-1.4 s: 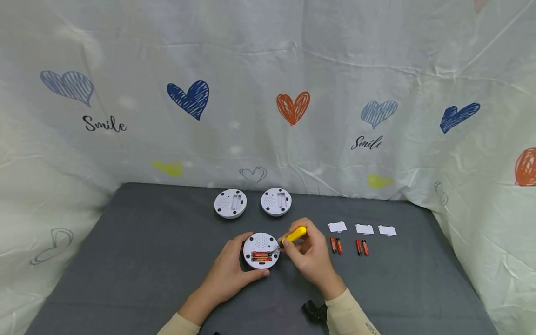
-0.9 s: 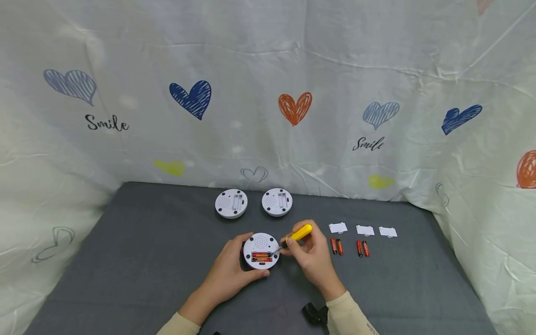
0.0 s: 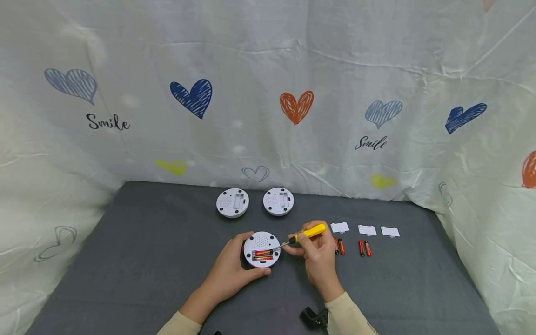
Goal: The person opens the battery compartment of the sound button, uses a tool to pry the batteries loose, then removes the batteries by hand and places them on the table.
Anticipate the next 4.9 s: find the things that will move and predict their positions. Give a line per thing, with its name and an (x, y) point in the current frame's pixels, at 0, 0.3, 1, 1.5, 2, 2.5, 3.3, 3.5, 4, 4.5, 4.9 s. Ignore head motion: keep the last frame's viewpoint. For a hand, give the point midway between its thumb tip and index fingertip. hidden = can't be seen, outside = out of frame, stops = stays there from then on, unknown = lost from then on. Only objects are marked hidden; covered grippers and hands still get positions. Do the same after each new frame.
yellow-handled screwdriver: (301, 236) (305, 235) (305, 236) (305, 237) (298, 237) (294, 241) (294, 248) (294, 248) (296, 247) (311, 231) (298, 241)
red and black battery: (263, 258) (263, 257) (265, 256) (269, 250) (268, 244) (267, 244) (265, 242) (264, 241) (264, 240) (267, 243) (267, 243)
left hand: (246, 247) (249, 247) (244, 245) (242, 256) (246, 260) stops
right hand: (284, 229) (288, 226) (288, 226) (289, 226) (283, 230) (274, 235) (275, 244) (274, 244) (278, 242) (293, 221) (280, 232)

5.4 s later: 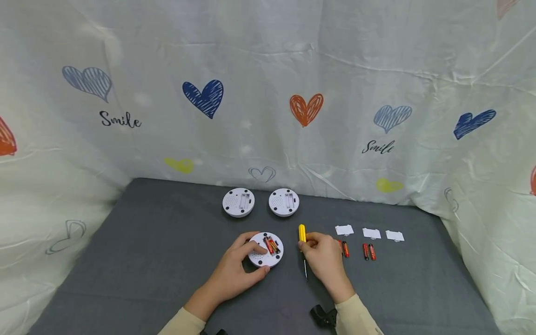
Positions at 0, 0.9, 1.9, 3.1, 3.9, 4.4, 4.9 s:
red and black battery: (274, 246) (277, 251) (279, 258) (375, 234) (394, 251) (392, 252) (390, 254)
right hand: (284, 238) (265, 243) (260, 261) (355, 232) (373, 245) (375, 243) (365, 238)

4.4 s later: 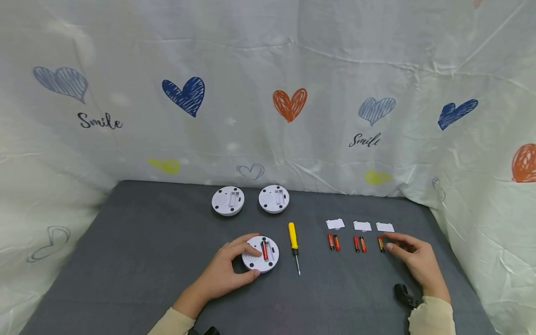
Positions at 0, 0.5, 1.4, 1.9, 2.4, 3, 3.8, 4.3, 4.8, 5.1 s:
right hand: (365, 236) (356, 232) (349, 229) (329, 228) (301, 234) (266, 245) (251, 259) (252, 259) (253, 257) (255, 256)

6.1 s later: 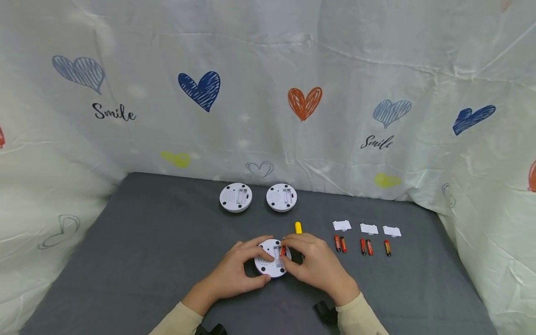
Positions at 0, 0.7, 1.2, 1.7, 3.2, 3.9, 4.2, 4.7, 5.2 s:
red and black battery: (283, 250) (343, 228) (374, 225) (399, 235) (398, 247) stops
right hand: (265, 249) (325, 228) (356, 224) (378, 231) (376, 242) (350, 229) (302, 244) (263, 264) (256, 256)

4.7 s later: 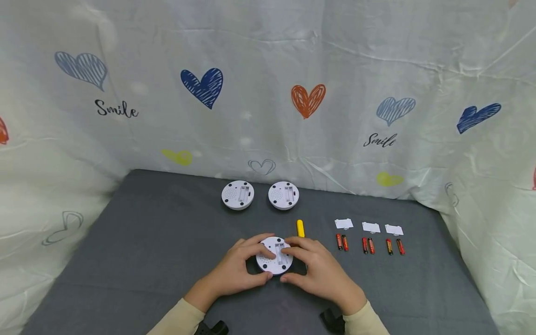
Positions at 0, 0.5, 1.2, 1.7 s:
round white sound button: (275, 255) (271, 249) (261, 229) (259, 222)
left hand: (259, 264) (256, 257) (247, 238) (245, 231)
right hand: (264, 262) (258, 254) (250, 230) (249, 224)

